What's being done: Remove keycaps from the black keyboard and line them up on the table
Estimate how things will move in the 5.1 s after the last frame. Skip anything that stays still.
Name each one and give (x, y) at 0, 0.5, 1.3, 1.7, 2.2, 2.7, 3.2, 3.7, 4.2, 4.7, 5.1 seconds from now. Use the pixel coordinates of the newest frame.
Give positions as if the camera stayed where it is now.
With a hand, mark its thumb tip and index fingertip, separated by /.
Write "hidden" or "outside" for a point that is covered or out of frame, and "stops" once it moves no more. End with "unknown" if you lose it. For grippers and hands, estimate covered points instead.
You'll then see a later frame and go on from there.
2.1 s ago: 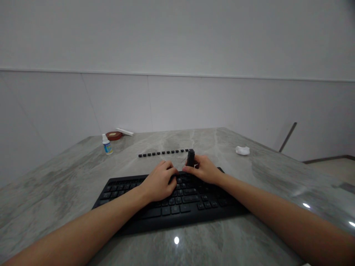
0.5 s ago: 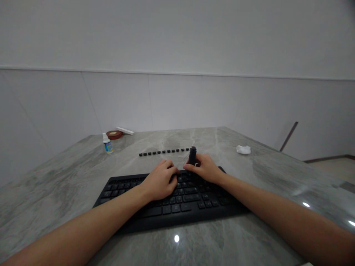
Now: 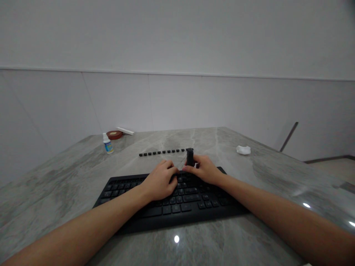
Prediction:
right hand: (183, 169)/(185, 167) (183, 167)/(186, 167) (183, 168)/(187, 168) (183, 168)/(185, 168) (182, 167)/(186, 168) (181, 170)/(184, 170) (188, 161)/(189, 162) (185, 164)/(187, 166) (186, 158)/(188, 170) (188, 157)/(187, 169) (187, 162)/(186, 167)

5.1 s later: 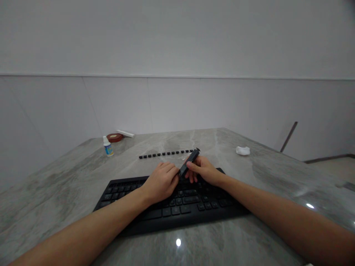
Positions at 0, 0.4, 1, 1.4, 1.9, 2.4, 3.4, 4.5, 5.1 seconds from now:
black keycap puller tool: (189, 162) (190, 162) (191, 164) (191, 163) (199, 161) (195, 172) (196, 169) hidden hidden
left hand: (177, 175)/(178, 178) (178, 175)/(180, 175) (181, 179)/(180, 177) (179, 177)/(180, 175) (179, 177)/(181, 173) (179, 178)/(185, 175) (180, 180)/(187, 178) (180, 181)/(187, 177) (178, 181)/(189, 175)
right hand: (186, 164)/(185, 169) (190, 169)/(185, 164) (192, 169)/(187, 165) (191, 169)/(187, 164) (196, 166)/(191, 166) (190, 177)/(189, 175) (192, 172)/(189, 172) (192, 172)/(186, 173) (192, 172)/(188, 176)

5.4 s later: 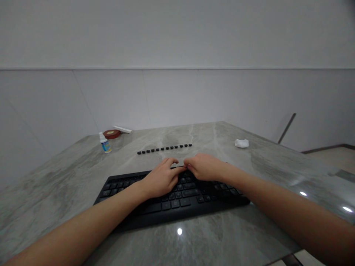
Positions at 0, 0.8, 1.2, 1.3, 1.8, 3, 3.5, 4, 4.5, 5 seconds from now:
left hand: (176, 175)/(188, 169) (176, 175)/(188, 168) (176, 176)/(188, 168) (176, 176)/(189, 169) (176, 176)/(188, 170) (177, 176)/(189, 169) (178, 176)/(189, 169) (178, 175)/(188, 168) (179, 176)/(189, 173) (187, 171)/(185, 171)
right hand: (191, 168)/(187, 170) (193, 171)/(188, 170) (193, 170)/(187, 171) (191, 170)/(185, 170) (189, 170)/(189, 172) (191, 169)/(186, 171) (191, 172)/(185, 170) (190, 165)/(193, 167) (189, 159)/(192, 164) (190, 159)/(192, 162)

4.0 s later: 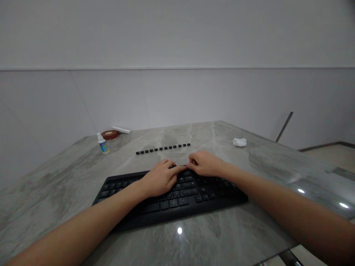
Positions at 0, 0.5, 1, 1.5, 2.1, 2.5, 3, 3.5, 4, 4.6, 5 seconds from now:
left hand: (176, 175)/(187, 168) (177, 176)/(187, 172) (185, 170)/(184, 171) stops

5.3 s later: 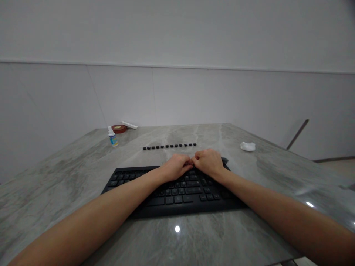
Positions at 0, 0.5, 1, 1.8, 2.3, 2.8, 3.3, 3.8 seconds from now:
black keycap puller tool: (225, 161) (222, 159) (226, 159) (225, 164) (225, 165) (225, 165) (229, 156) (231, 150)
black keycap: hidden hidden hidden (188, 157) (188, 157) (188, 157) (199, 150) (202, 147)
left hand: (192, 167)/(192, 169) (185, 164)/(189, 165) (192, 169)/(193, 169) (186, 158)/(188, 158) (182, 160)/(187, 156) (184, 160)/(186, 158) (185, 165)/(188, 166) (186, 167)/(190, 167)
right hand: (196, 157)/(197, 160) (194, 154)/(196, 160) (196, 153)/(199, 159) (192, 160)/(190, 156) (192, 160)/(189, 156) (191, 159)/(190, 155) (202, 152)/(200, 149) (204, 148)/(204, 147)

